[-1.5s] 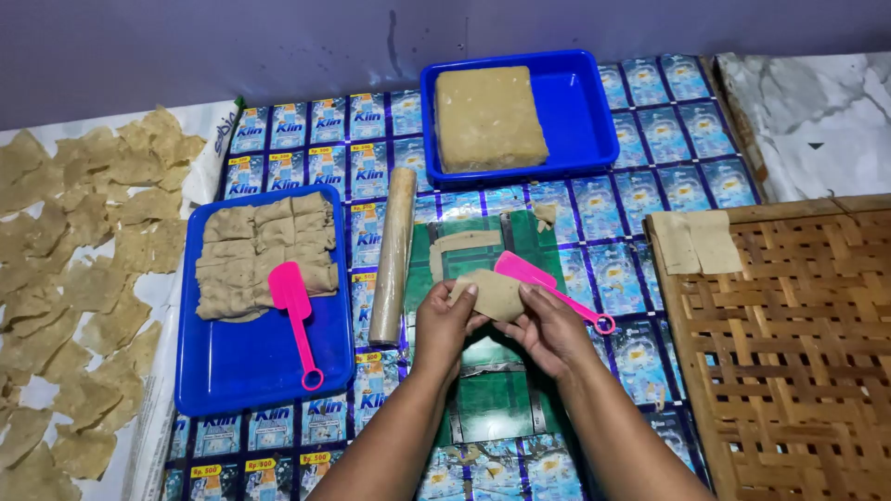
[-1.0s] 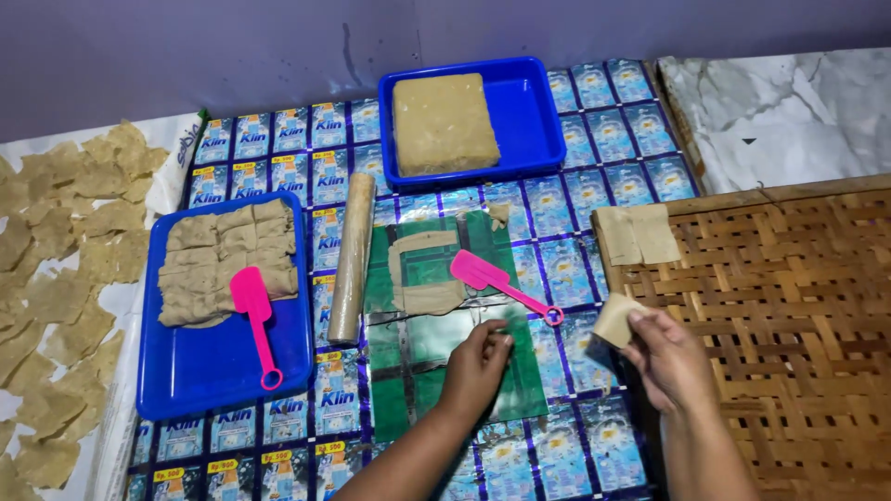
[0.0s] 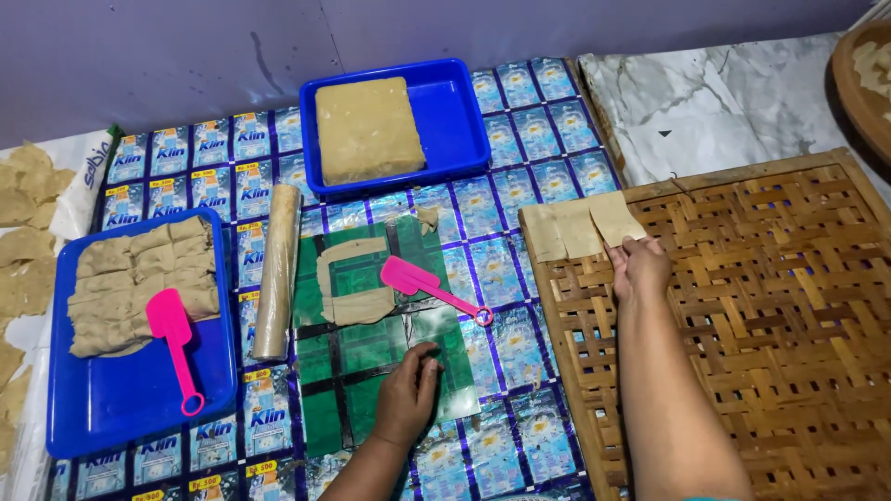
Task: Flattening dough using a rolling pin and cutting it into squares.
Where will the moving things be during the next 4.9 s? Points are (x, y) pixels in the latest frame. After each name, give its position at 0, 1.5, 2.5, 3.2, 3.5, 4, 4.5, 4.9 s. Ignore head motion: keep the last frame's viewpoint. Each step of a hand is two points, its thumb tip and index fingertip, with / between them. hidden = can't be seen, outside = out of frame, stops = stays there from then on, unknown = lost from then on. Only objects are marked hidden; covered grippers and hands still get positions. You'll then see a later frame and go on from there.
pink plastic spatula: (433, 289) (433, 289) (408, 296) (383, 285) (420, 264) (397, 249) (411, 226) (440, 215)
dough sheet trimmings: (354, 281) (354, 281) (364, 279) (356, 253) (351, 247) (365, 251) (362, 248) (353, 250)
left hand: (434, 366)/(433, 346) (428, 366)/(431, 351) (338, 368)/(333, 343) (333, 367)/(326, 342) (318, 363)/(322, 345) (352, 252)/(349, 236) (345, 256)/(338, 244) (316, 266)/(320, 248)
right hand: (630, 239)/(633, 234) (519, 291)/(520, 296) (413, 305)/(405, 299) (389, 293)/(381, 283) (420, 275)/(423, 250) (395, 262)/(402, 254) (418, 240)/(415, 226) (441, 226)/(436, 216)

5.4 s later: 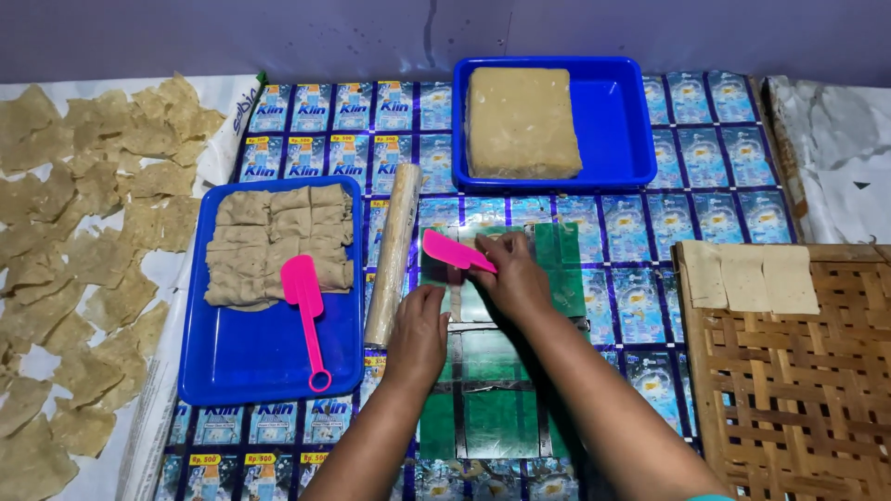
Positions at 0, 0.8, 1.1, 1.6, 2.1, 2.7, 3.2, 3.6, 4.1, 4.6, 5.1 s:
pink plastic spatula: (482, 262) (496, 306) (518, 292) (650, 306) (651, 319) (647, 317) stops
wooden rolling pin: (393, 255) (393, 255) (393, 255) (393, 255) (393, 255) (401, 249) (469, 239) (470, 235) (490, 257) (489, 262) (494, 267)
dough sheet trimmings: (471, 250) (487, 254) (490, 253) (492, 252) (492, 254) (492, 254) (495, 259) (496, 256) (498, 258) (501, 260) (507, 265)
left hand: (447, 317)/(445, 291) (440, 321)/(435, 292) (451, 308)/(450, 277) (510, 288)/(496, 248) (461, 268)/(469, 243) (409, 303)/(372, 263) (483, 284)/(467, 255) (474, 282)/(459, 258) (470, 287)/(471, 247) (459, 224)/(449, 240) (453, 238)/(447, 242)
right hand: (475, 274)/(478, 242) (492, 311)/(475, 300) (514, 294)/(517, 288) (640, 323)/(638, 306) (641, 339)/(645, 312) (638, 330)/(654, 299) (502, 257)/(498, 241) (502, 274)/(498, 270) (521, 231)/(543, 228) (524, 229)/(536, 239) (539, 239)/(535, 217)

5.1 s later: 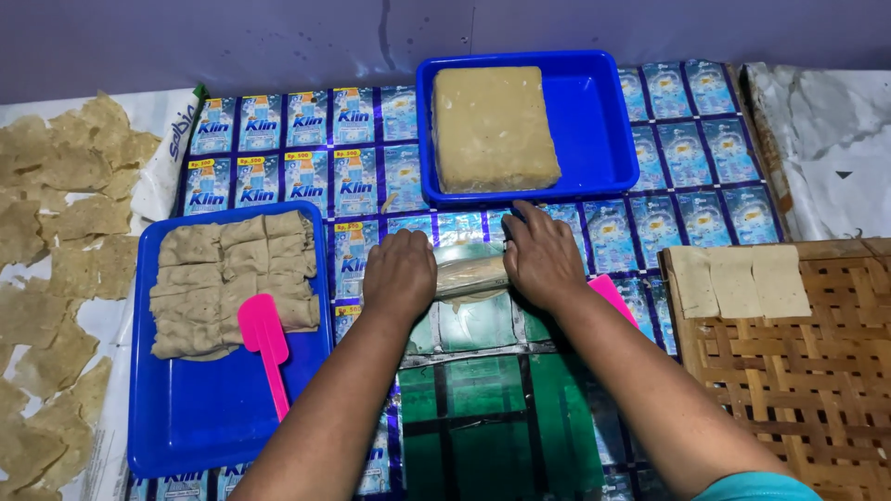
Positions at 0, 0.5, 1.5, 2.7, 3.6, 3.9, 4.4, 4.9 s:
wooden rolling pin: (471, 274) (471, 276) (468, 272) (467, 302) (466, 280) (467, 266) (549, 201) (531, 228)
left hand: (427, 246)/(421, 250) (432, 261)/(425, 246) (432, 248)/(422, 217) (426, 304)/(415, 268) (432, 257)/(418, 232) (396, 245)/(377, 205) (458, 254)/(461, 228) (458, 290)/(466, 276)
right hand: (514, 243)/(509, 221) (503, 264)/(512, 228) (492, 248)/(512, 209) (490, 315)/(512, 263) (477, 281)/(501, 233) (496, 295)/(499, 257) (567, 261)/(597, 232) (556, 276)/(576, 238)

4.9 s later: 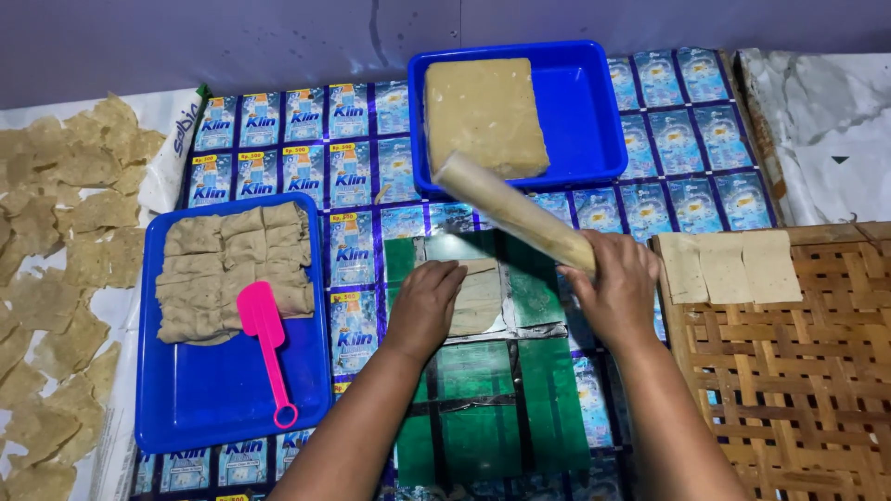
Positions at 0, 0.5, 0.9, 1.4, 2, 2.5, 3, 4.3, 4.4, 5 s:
wooden rolling pin: (532, 223) (472, 263) (466, 267) (461, 276) (463, 302) (462, 263) (460, 286) (462, 260) (464, 252) (456, 297)
left hand: (459, 287)/(467, 272) (422, 231)/(407, 201) (418, 246)/(406, 222) (413, 270)/(404, 244) (421, 307)/(407, 276) (410, 224)/(397, 195) (410, 273)/(401, 241) (420, 220)/(403, 192) (418, 204)/(400, 176) (429, 314)/(412, 277)
right hand: (558, 272)/(578, 232) (495, 269)/(509, 242) (492, 261)/(513, 226) (499, 286)/(511, 242) (494, 320)/(516, 267) (488, 225)/(493, 185) (488, 277)/(505, 233) (487, 220)/(499, 175) (487, 204)/(500, 159) (495, 307)/(496, 263)

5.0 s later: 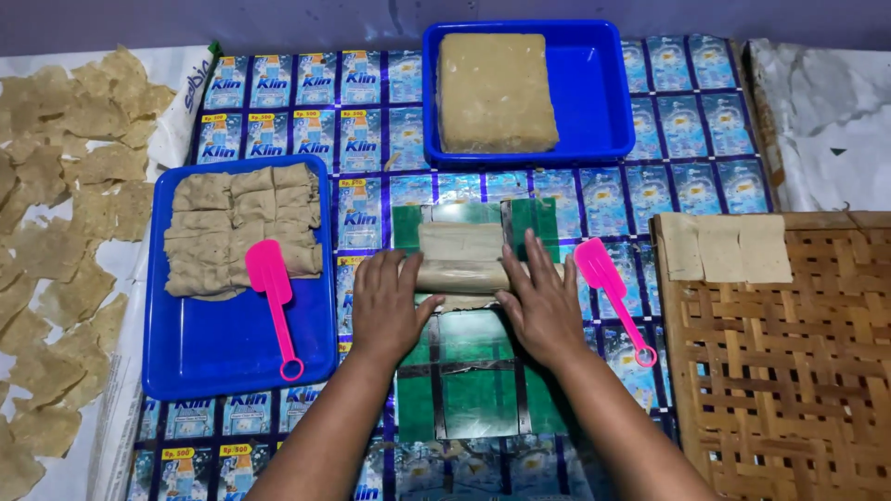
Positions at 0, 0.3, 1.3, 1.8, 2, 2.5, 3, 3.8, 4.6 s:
pink plastic spatula: (613, 296) (618, 295) (522, 347) (514, 326) (510, 309) (503, 264) (423, 361) (401, 327) (473, 249)
wooden rolling pin: (464, 277) (423, 235) (395, 243) (394, 242) stops
left hand: (435, 293)/(419, 254) (413, 303)/(383, 274) (409, 310)/(408, 281) stops
right hand: (503, 288)/(506, 244) (614, 310)/(631, 273) (529, 328)/(538, 329) (524, 311)/(533, 311) (522, 297)/(532, 298) (518, 257)/(528, 255) (463, 334)/(475, 326) (454, 316)/(464, 311) (508, 250)/(514, 230)

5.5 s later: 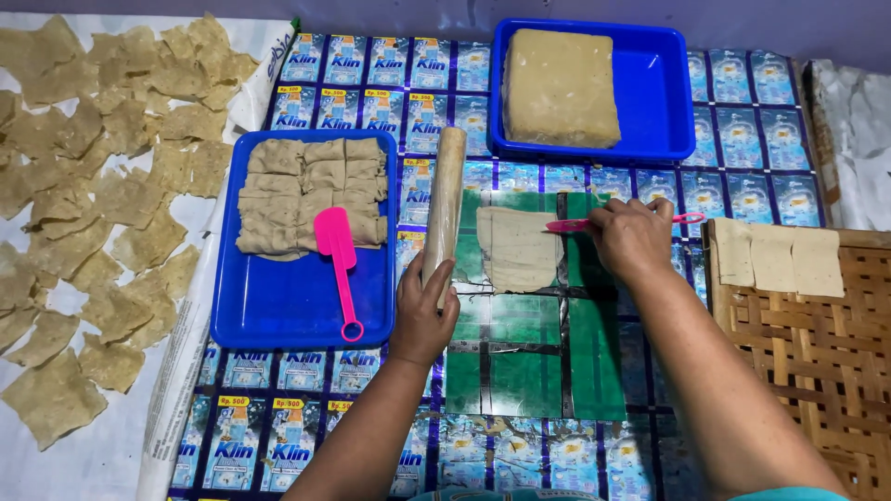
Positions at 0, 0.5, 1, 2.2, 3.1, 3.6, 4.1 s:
pink plastic spatula: (615, 223) (593, 218) (555, 213) (608, 261) (546, 264) (621, 304) (601, 259)
right hand: (595, 228)/(597, 227) (571, 223)/(576, 225) (534, 219)/(539, 220) (590, 267)/(590, 267) (528, 273)/(529, 271) (599, 298)/(592, 286) (587, 253)/(579, 240)

